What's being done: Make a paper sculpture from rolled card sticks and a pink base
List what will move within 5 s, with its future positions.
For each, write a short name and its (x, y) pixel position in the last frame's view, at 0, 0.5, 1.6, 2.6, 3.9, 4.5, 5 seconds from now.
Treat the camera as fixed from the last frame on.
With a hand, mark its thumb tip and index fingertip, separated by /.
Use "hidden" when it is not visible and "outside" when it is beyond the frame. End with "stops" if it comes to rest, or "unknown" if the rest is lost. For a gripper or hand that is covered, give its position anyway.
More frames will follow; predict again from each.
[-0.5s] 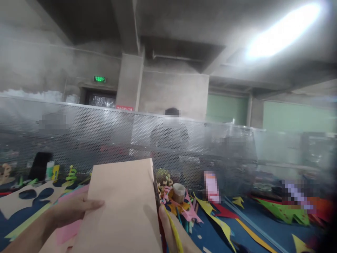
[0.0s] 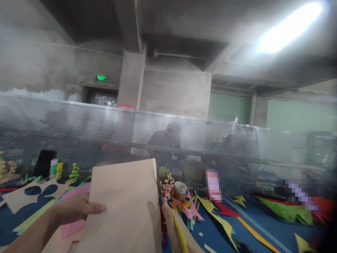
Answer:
peach card sheet: (122, 209) (123, 211) (123, 211) (129, 213) outside (71, 236) (71, 236)
scissors with red and yellow handles: (168, 217) (169, 218) (169, 218) (172, 215) (206, 192) (228, 236) (216, 248)
left hand: (104, 209)/(114, 208) (104, 211)/(114, 213) (103, 211)/(115, 209) (105, 220)/(115, 217) (104, 192)/(106, 192) (129, 190)/(135, 187) (131, 189)/(132, 184)
right hand: (159, 207)/(156, 203) (155, 205)/(155, 197) (162, 203)/(156, 212) (166, 199)/(157, 203) (193, 175)/(195, 200) (216, 225)/(226, 232) (192, 206)/(201, 217)

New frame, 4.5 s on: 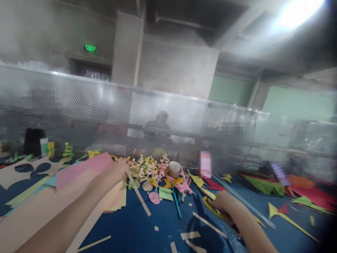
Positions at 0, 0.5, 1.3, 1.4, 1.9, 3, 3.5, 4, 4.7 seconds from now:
scissors with red and yellow handles: (216, 207) (205, 217) stops
long narrow peach card strip: (139, 195) (137, 194) (142, 199) (136, 216) (149, 228) (147, 234) (145, 227) (136, 225) (127, 226)
left hand: (124, 168)/(130, 166) (126, 168)/(127, 163) (122, 174)/(123, 177) (127, 192)/(128, 196) (129, 225)/(131, 227) (134, 212)/(135, 214) (139, 205)/(135, 202) (139, 198)/(136, 196) (137, 198)/(138, 188)
right hand: (205, 197)/(215, 203) (186, 183)/(193, 192) (165, 179)/(163, 177) (145, 197)/(143, 185) (152, 221)/(145, 225) (142, 211)/(140, 220) (138, 204)/(140, 209) (138, 197)/(148, 201) (141, 203)/(136, 206)

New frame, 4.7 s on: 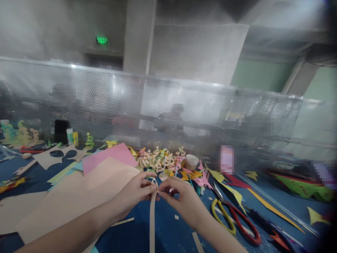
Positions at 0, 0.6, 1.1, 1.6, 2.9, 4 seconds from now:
long narrow peach card strip: (152, 212) (144, 212) (150, 216) (136, 216) (162, 206) (135, 220)
left hand: (159, 186)/(158, 177) (158, 188)/(159, 177) (159, 193)/(160, 177) (161, 197)/(162, 183) (162, 204)/(165, 206) (167, 203)/(163, 212)
right hand: (163, 192)/(158, 194) (161, 190)/(158, 192) (161, 186)/(158, 180) (158, 190)/(160, 192) (167, 207)/(168, 213) (166, 202)/(167, 208)

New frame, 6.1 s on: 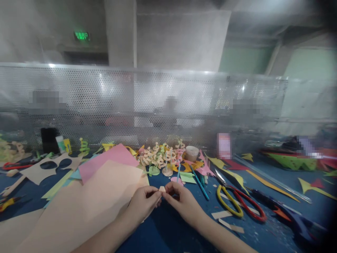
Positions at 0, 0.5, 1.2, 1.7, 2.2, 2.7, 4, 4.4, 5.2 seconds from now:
long narrow peach card strip: (161, 191) (149, 213) (162, 192) (140, 222) (141, 221) (141, 221) (138, 224) (171, 203) (169, 215)
left hand: (163, 191)/(163, 201) (164, 192)/(162, 204) (167, 196)/(164, 205) (165, 193)/(160, 192) (165, 191)/(160, 200) (164, 193)/(159, 198) (166, 191)/(159, 198) (175, 203)/(170, 208) (170, 217)/(173, 223)
right hand: (163, 192)/(165, 196) (162, 190)/(165, 196) (163, 193)/(165, 196) (162, 193)/(161, 197) (164, 185)/(169, 195) (165, 195)/(159, 194) unknown

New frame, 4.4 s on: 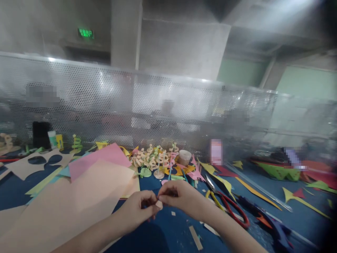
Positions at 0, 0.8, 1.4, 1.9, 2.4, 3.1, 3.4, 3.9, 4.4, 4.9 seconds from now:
long narrow peach card strip: (158, 205) (155, 217) (148, 213) (127, 223) (150, 205) (127, 218) (127, 216) (127, 219) (127, 224) (134, 225)
left hand: (162, 206)/(157, 210) (156, 219)/(158, 225) (156, 207)/(154, 217) (157, 207)/(155, 214) (156, 210)/(156, 211) (154, 198)/(151, 208) (154, 198)/(152, 208) (155, 202)/(153, 209) (153, 193)/(151, 209) (155, 197)/(152, 208)
right hand: (161, 198)/(158, 201) (163, 213)/(161, 214) (155, 205)/(155, 209) (153, 200)/(155, 203) (153, 199)/(154, 202) (153, 195)/(153, 199) (152, 194)/(154, 199) (151, 195)/(152, 199) (152, 191)/(155, 197) (151, 189)/(153, 196)

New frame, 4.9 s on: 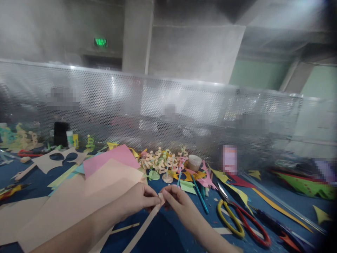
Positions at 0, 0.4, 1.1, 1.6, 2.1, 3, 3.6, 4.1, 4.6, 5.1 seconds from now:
long narrow peach card strip: (145, 225) (146, 222) (147, 222) (143, 225) (139, 226) (159, 201) (139, 217) (137, 223) (136, 221) (137, 224)
left hand: (166, 200)/(162, 210) (164, 195)/(160, 206) (162, 196)/(162, 198) (163, 198)/(162, 204) (162, 204)/(164, 206) (165, 207)/(161, 207) (167, 204)/(163, 213) (166, 203)/(165, 213) (164, 198)/(162, 210) (162, 198)/(160, 204)
right hand: (162, 191)/(163, 198) (160, 193)/(165, 202) (164, 190)/(163, 193) (162, 198)/(160, 195) (161, 196)/(162, 199) (162, 194)/(163, 200) (162, 195)/(163, 201) (161, 195)/(162, 200) (160, 195)/(163, 203) (159, 197)/(162, 205)

